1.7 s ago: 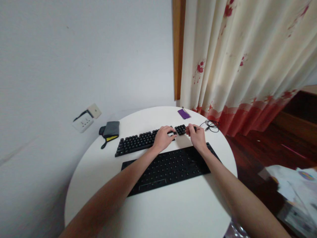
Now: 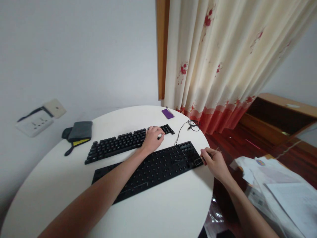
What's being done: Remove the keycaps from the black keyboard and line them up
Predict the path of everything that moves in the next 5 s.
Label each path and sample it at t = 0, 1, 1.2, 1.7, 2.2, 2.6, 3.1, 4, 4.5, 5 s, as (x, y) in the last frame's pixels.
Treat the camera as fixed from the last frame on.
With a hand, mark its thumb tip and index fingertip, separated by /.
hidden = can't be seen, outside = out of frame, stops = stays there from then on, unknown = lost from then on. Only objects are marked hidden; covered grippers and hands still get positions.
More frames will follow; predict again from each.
wire keycap puller with black handle: (210, 155) (201, 156) (204, 156) (204, 156) (209, 153) (189, 132) (178, 132) (182, 132) (188, 129) (188, 129)
black keycap: hidden hidden hidden (193, 164) (195, 162) (178, 138) (169, 138) (170, 133) (169, 136) (168, 135)
left hand: (163, 135)/(165, 136) (163, 136)/(165, 137) (163, 135)/(165, 137) (164, 135)/(166, 137) (164, 136)/(166, 137) (168, 136)/(170, 131) (169, 139)/(170, 137) (168, 134)/(171, 133) (167, 138)/(167, 137) (167, 137)/(166, 136)
right hand: (200, 150)/(202, 160) (193, 153)/(195, 162) (194, 152)/(195, 161) (195, 153)/(196, 162) (199, 150)/(200, 160) (182, 128)/(182, 136) (172, 128)/(170, 134) (175, 127)/(173, 133) (183, 123)/(180, 130) (184, 122)/(180, 130)

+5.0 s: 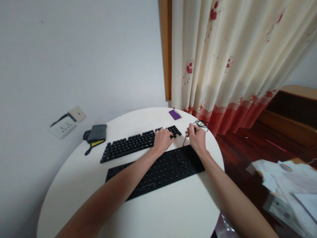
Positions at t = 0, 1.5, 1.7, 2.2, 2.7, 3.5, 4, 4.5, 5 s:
wire keycap puller with black handle: (195, 130) (217, 156) (224, 151) (187, 127) (189, 131) (198, 127) stops
black keycap: hidden (208, 163) (214, 162) (177, 133) stops
left hand: (174, 138)/(173, 137) (173, 136)/(174, 136) (174, 135)/(176, 135) (178, 135)/(179, 130) (179, 137)/(181, 135) (181, 138)/(181, 138) (180, 138)/(180, 138) (179, 137)/(179, 132) (178, 136)/(176, 128)
right hand: (190, 123)/(187, 131) (208, 152)/(209, 162) (214, 147)/(215, 157) (180, 124)/(179, 131) (182, 127)/(180, 133) (195, 122)/(190, 128) stops

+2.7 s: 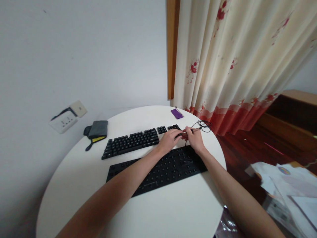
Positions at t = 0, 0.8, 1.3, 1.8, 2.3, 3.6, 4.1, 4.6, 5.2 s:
wire keycap puller with black handle: (192, 131) (202, 127) (203, 127) (203, 127) (203, 128) (200, 127) (183, 129) (191, 113) (187, 116)
left hand: (181, 136)/(184, 134) (183, 137)/(183, 137) (182, 137)/(182, 137) (181, 137)/(181, 131) (181, 136)/(179, 127) (121, 133)/(122, 130) (106, 139)/(109, 137) (103, 139)/(106, 136) (92, 138)/(94, 135)
right hand: (185, 127)/(183, 133) (199, 122)/(193, 128) (199, 122)/(194, 128) (199, 122)/(194, 128) (199, 122)/(193, 128) (196, 124)/(192, 126) (185, 137)/(182, 122) (190, 113)/(193, 104) (187, 114)/(187, 114)

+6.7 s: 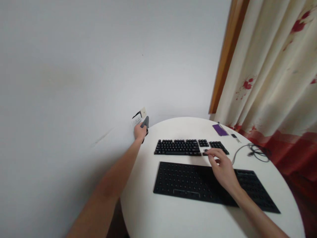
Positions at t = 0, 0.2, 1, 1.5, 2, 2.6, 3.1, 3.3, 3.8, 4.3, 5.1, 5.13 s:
gray and yellow cleaning cloth: (145, 124) (153, 127) (196, 181) (176, 171) (175, 179) (179, 179) (218, 178) (180, 184) (281, 199) (212, 188) (214, 194) (220, 195)
left hand: (146, 127)/(145, 123) (149, 129)/(148, 124) (159, 174)/(159, 162) unknown
right hand: (210, 155)/(205, 154) (199, 161)/(195, 153) (193, 166)/(194, 155) (177, 182)/(174, 159) (180, 183)/(174, 173) (181, 173)/(176, 170) (218, 172)/(210, 164) (186, 187)/(179, 177) (279, 185)/(272, 177) (219, 191)/(210, 179) (222, 200)/(207, 186) (230, 201)/(214, 186)

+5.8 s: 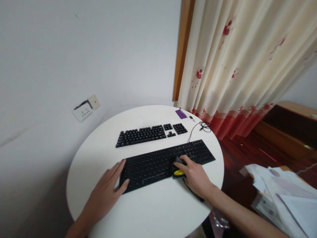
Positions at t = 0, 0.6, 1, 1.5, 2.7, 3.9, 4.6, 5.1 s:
gray and yellow cleaning cloth: (180, 171) (167, 165) (154, 168) (121, 190) (224, 160) (194, 147) (155, 163) (203, 156)
left hand: (126, 180)/(124, 161) (121, 192)/(122, 165) (122, 193)/(122, 166) (124, 197)/(124, 168) (124, 191)/(123, 165) stops
right hand: (188, 175)/(174, 165) (174, 167)/(161, 156) (160, 165)/(153, 162) (128, 188)/(120, 186) (222, 157)/(216, 150) (193, 142)/(188, 138) (153, 157)/(149, 155) (202, 150)/(196, 146)

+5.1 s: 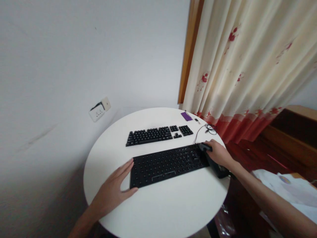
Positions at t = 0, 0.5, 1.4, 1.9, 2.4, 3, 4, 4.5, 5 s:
gray and yellow cleaning cloth: (209, 157) (210, 155) (210, 157) (196, 164) (144, 171) (212, 158) (225, 157) (178, 156) (188, 153)
right hand: (208, 151)/(202, 147) (209, 149)/(205, 144) (209, 151)/(205, 147) (196, 159)/(190, 152) (149, 168)/(142, 165) (210, 151)/(207, 147) (221, 150)/(219, 149) (175, 149)/(173, 147) (186, 148)/(182, 146)

